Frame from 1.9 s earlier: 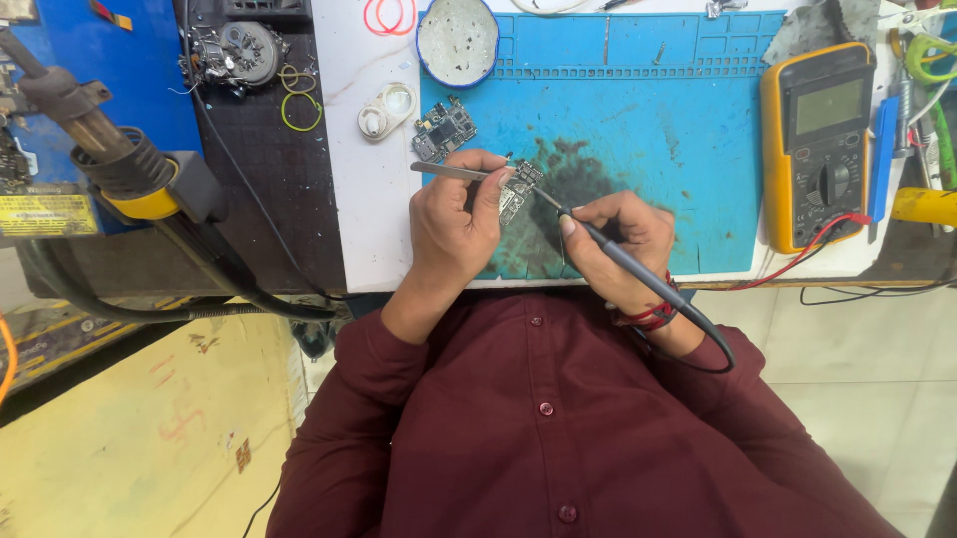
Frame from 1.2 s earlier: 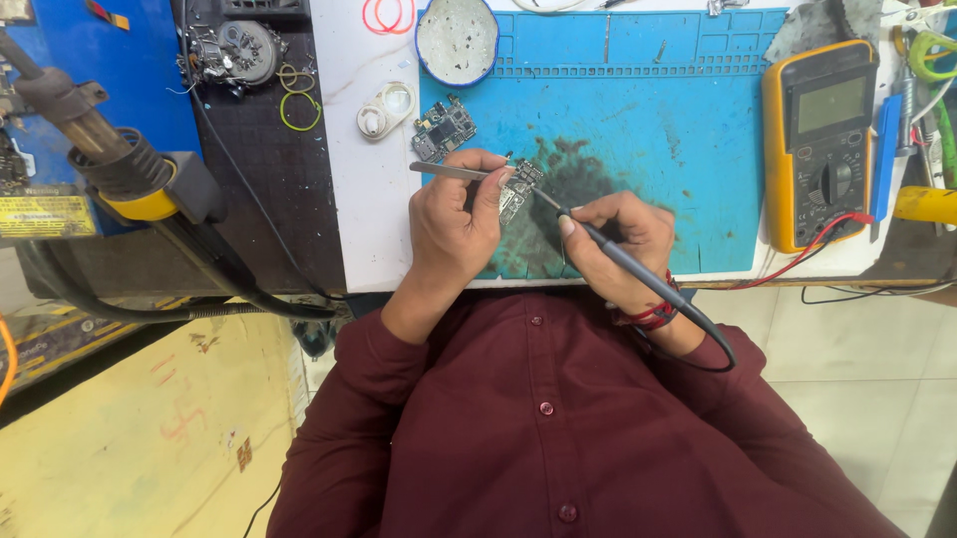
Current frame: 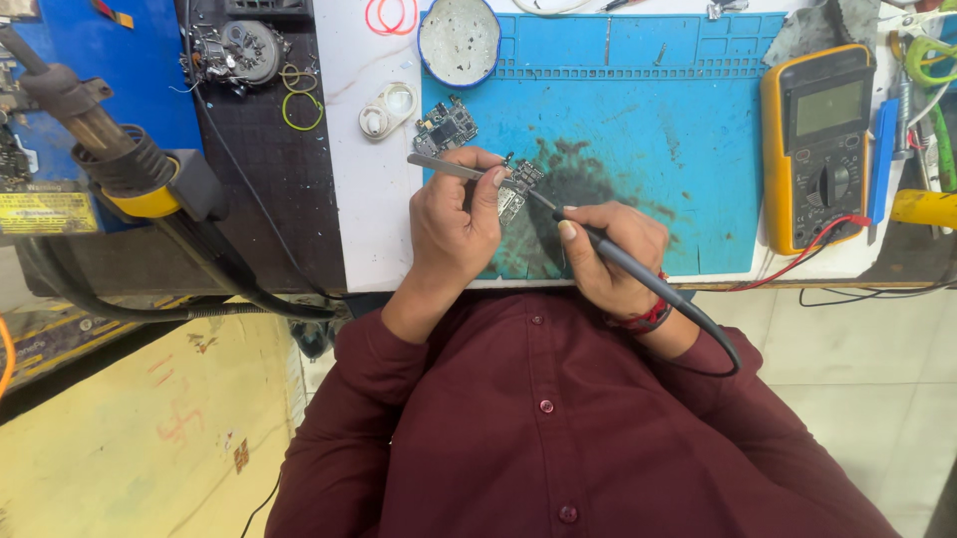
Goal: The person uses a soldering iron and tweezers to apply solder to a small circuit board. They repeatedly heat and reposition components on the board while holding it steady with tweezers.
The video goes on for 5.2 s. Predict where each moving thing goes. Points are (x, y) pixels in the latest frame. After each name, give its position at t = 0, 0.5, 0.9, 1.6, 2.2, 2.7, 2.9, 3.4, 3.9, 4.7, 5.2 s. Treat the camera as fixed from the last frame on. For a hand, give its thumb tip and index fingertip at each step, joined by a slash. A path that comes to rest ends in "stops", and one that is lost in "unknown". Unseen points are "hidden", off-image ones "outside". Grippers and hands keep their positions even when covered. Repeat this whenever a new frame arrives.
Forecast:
metal tweezers: (461, 172) (461, 172) (460, 172) (460, 174) (461, 173) (438, 175) (446, 172) (458, 171) stops

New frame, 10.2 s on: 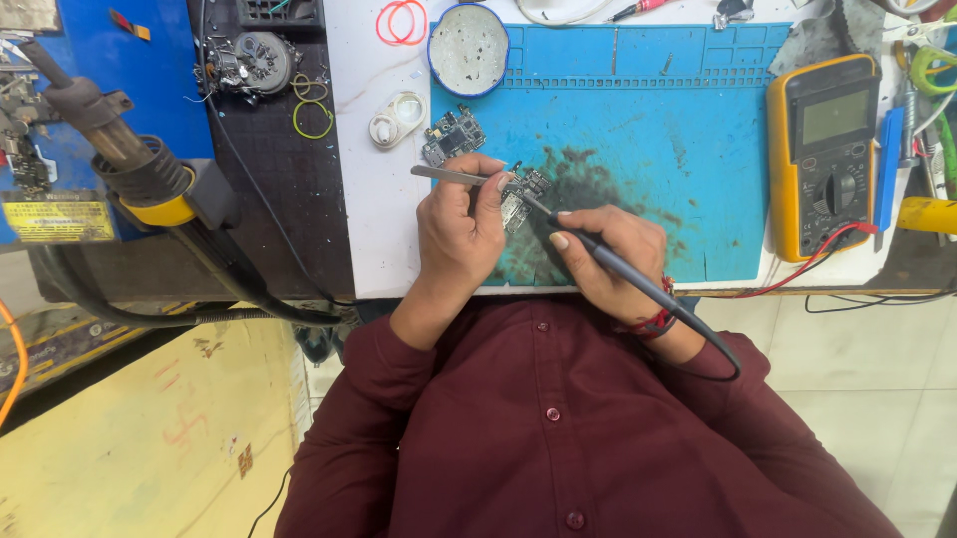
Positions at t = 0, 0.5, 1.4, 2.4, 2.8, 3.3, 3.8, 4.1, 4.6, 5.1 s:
right hand: (554, 236)/(566, 220) (555, 236)/(566, 221) (563, 228)/(574, 211) (562, 226)/(574, 210) (563, 229)/(574, 213) (565, 225)/(576, 211) stops

